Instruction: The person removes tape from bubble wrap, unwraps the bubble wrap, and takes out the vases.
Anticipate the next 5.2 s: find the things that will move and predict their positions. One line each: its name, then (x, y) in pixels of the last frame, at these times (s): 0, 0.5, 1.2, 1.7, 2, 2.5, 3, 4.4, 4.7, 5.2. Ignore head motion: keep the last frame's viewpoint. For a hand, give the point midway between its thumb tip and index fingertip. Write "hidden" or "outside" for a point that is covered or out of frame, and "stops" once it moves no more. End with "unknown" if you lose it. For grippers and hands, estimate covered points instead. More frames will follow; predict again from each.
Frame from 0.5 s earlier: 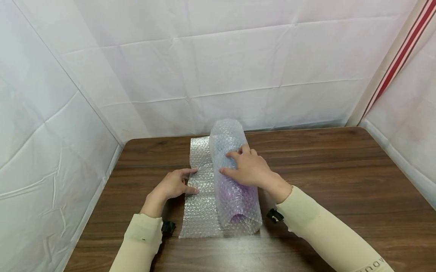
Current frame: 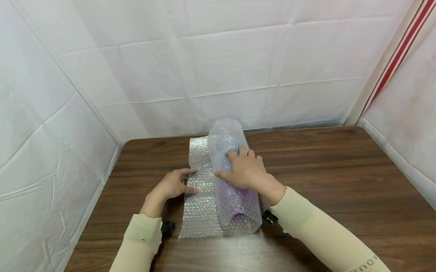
clear bubble wrap sheet: (223, 181) (223, 182) (224, 181) (224, 181) (224, 181) (225, 180) (226, 179) (232, 178) stops
right hand: (223, 162) (225, 161) (226, 160) (230, 157) (232, 156) (235, 154) (240, 152) (256, 150) (259, 150) (263, 151)

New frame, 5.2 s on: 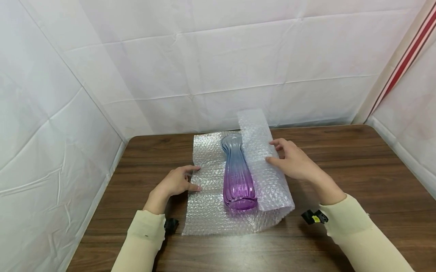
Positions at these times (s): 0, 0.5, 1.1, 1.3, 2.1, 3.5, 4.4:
clear bubble wrap sheet: (240, 177) (242, 177) (245, 177) (245, 177) (247, 179) (249, 178) (251, 178)
right hand: (269, 149) (272, 149) (273, 151) (274, 151) (278, 151) (289, 156) (292, 155)

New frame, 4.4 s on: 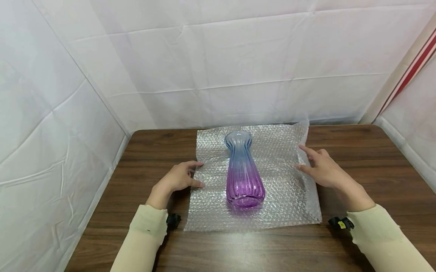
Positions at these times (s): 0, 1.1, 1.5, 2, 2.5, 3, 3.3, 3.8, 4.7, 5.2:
right hand: (297, 154) (308, 154) (309, 156) (311, 158) (315, 160) (318, 161) stops

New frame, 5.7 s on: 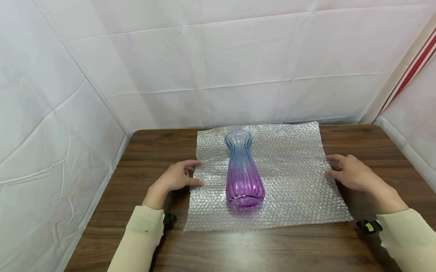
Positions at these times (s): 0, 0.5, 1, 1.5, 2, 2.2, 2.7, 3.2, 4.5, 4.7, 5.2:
left hand: (204, 171) (196, 161) (204, 154) (217, 156) (225, 158) (227, 159) (232, 158) (237, 157) (242, 158) stops
right hand: (325, 163) (321, 158) (304, 155) (284, 158) (270, 160) (268, 161) (258, 162) (252, 162) (249, 161) stops

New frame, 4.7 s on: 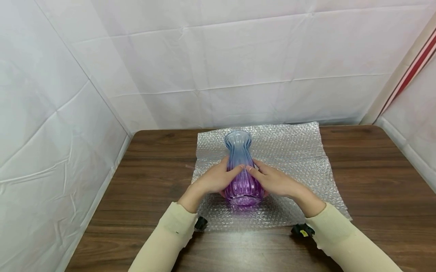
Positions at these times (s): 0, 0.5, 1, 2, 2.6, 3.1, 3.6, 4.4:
blue and purple glass vase: (241, 170) (240, 167) (237, 161) (226, 153) (219, 150) (214, 147) (208, 145) (198, 144)
left hand: (241, 158) (242, 156) (237, 150) (225, 148) (221, 153) (215, 152) (209, 151) (202, 151)
right hand: (249, 161) (249, 159) (244, 154) (235, 149) (227, 150) (223, 151) (220, 149) (211, 147)

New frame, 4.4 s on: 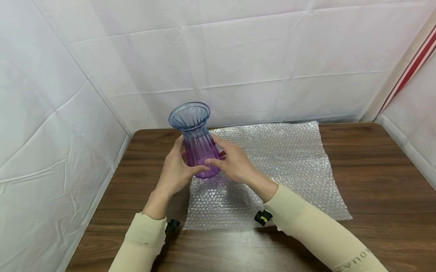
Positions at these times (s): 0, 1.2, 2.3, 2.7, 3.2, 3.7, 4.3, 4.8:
blue and purple glass vase: (198, 143) (183, 139) (173, 136) (166, 136) (163, 135) (160, 135) stops
left hand: (202, 149) (189, 143) (177, 139) (172, 137) (169, 136) (165, 136) stops
right hand: (211, 146) (196, 139) (186, 135) (182, 138) (180, 138) (179, 142) stops

